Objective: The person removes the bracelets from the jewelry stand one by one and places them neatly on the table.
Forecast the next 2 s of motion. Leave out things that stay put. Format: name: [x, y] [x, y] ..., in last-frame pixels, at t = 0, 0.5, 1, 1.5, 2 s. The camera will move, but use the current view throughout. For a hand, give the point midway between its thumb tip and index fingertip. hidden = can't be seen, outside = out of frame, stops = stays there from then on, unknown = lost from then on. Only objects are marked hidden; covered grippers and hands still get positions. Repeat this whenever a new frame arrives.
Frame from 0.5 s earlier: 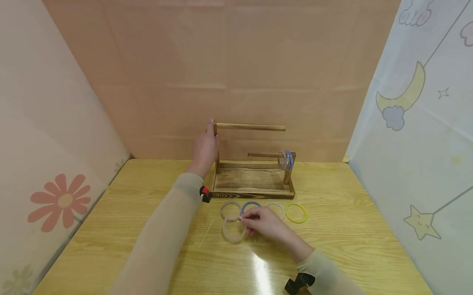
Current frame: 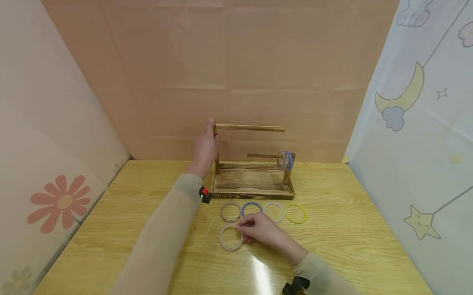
right hand: [239, 233] [239, 234] [240, 235] [244, 226] [264, 187]

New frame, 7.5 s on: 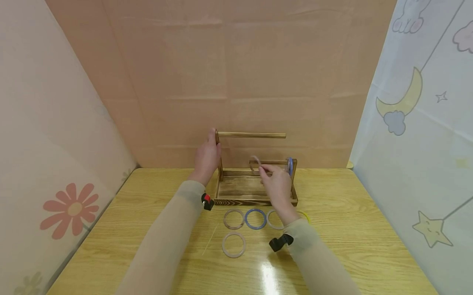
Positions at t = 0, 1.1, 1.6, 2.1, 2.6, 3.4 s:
pinkish-brown bangle: [256, 166] [251, 171] [254, 181] [254, 192] [257, 205] [258, 225]
right hand: [264, 168] [261, 172] [265, 181] [267, 191] [269, 204] [269, 223]

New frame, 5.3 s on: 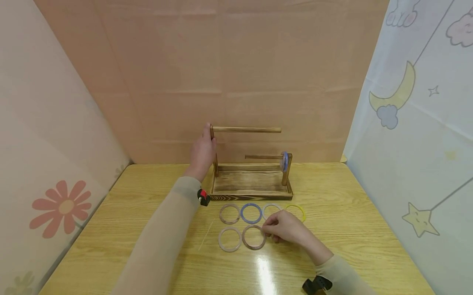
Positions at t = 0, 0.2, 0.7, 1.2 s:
right hand: [267, 234] [267, 232] [275, 205] [282, 179]

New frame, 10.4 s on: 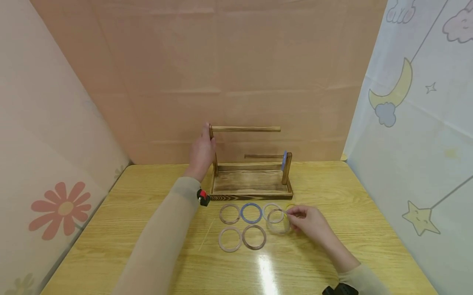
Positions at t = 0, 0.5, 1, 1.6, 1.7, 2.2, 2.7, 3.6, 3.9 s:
translucent gray-purple bangle: [279, 221] [279, 227] [279, 231] [279, 233] stops
right hand: [292, 219] [291, 223] [290, 227] [289, 229] [289, 229] [290, 231] [290, 228] [291, 186] [291, 177]

